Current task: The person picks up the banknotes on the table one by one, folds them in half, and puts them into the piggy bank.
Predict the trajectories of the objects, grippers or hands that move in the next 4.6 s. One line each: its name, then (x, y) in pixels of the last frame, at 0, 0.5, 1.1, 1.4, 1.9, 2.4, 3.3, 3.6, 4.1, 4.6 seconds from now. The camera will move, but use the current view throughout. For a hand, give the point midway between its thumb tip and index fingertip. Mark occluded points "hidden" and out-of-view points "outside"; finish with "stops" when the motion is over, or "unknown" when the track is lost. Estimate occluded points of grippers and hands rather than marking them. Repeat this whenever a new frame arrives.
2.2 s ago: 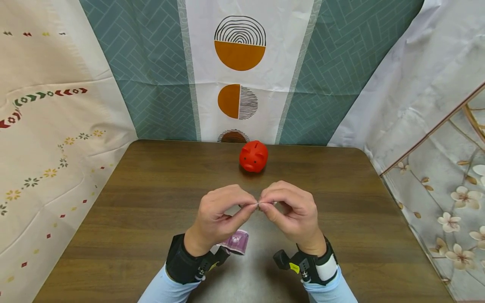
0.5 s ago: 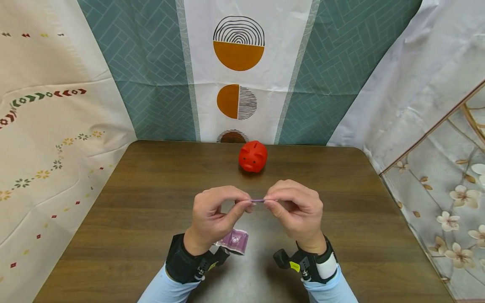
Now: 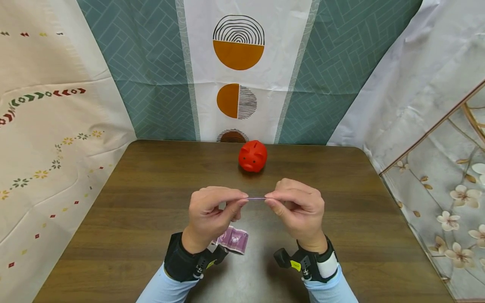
left hand: (244, 202) (245, 199) (246, 196) (250, 197) (251, 198) (249, 195) (242, 185) (244, 188) (243, 192) (244, 193)
right hand: (264, 203) (263, 201) (260, 200) (259, 200) (259, 199) (262, 197) (265, 192) (263, 194) (264, 191) (261, 195)

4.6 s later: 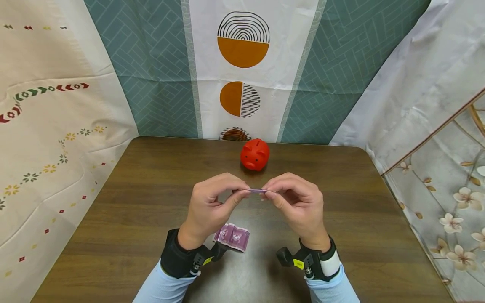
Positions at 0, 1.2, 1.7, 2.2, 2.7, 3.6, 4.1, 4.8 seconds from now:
right hand: (265, 194) (257, 198) (260, 192) (263, 192) (266, 190) (266, 189) (261, 192) (257, 186)

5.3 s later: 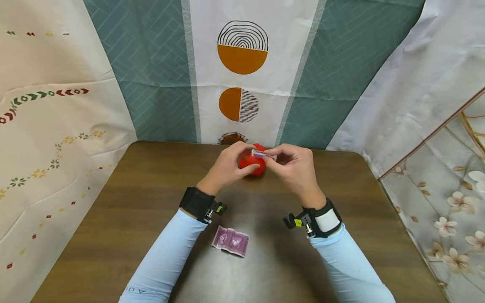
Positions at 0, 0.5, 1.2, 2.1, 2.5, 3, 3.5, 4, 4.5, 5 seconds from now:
purple banknote: (262, 155) (260, 139) (257, 140) (257, 146) (255, 147) (254, 147) hidden hidden hidden hidden
right hand: (262, 155) (259, 137) (256, 138) (256, 146) (255, 147) stops

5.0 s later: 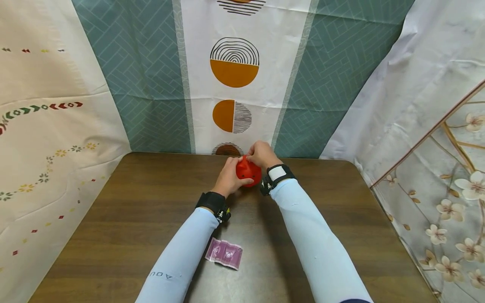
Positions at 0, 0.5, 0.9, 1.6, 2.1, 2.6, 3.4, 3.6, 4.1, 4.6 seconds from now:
left hand: (245, 169) (245, 169) (245, 169) (244, 169) (241, 171) (230, 191) (227, 231) (227, 243) (222, 252) (224, 246)
right hand: (246, 160) (245, 160) (245, 161) (247, 162) (248, 163) (253, 175) (234, 227) (231, 237) (228, 243) (228, 241)

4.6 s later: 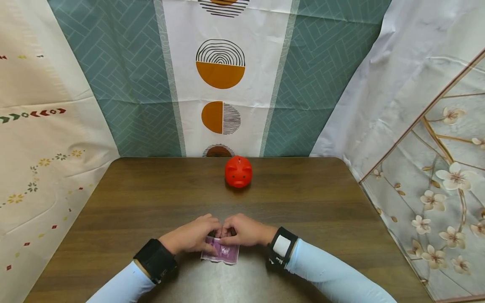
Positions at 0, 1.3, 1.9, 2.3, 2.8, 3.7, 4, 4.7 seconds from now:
purple banknote: (220, 251) (228, 218) (229, 212) (229, 207) (229, 200) (231, 194) stops
left hand: (216, 248) (223, 215) (220, 206) (219, 200) (218, 194) (215, 191) (214, 190) (214, 187)
right hand: (220, 242) (224, 214) (227, 207) (229, 202) (231, 197) (242, 187) stops

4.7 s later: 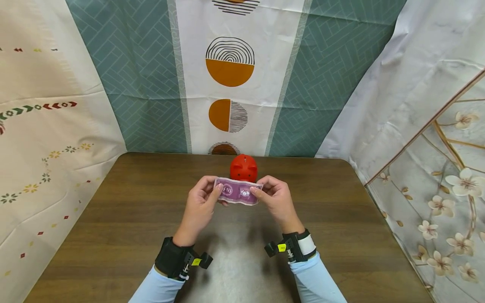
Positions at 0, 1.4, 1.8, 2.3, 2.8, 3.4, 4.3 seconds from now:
purple banknote: (237, 192) (239, 191) (239, 191) (238, 192) (240, 199) (243, 207) (243, 196)
left hand: (221, 184) (221, 194) (219, 191) (218, 188) (228, 198) (233, 205) (231, 196)

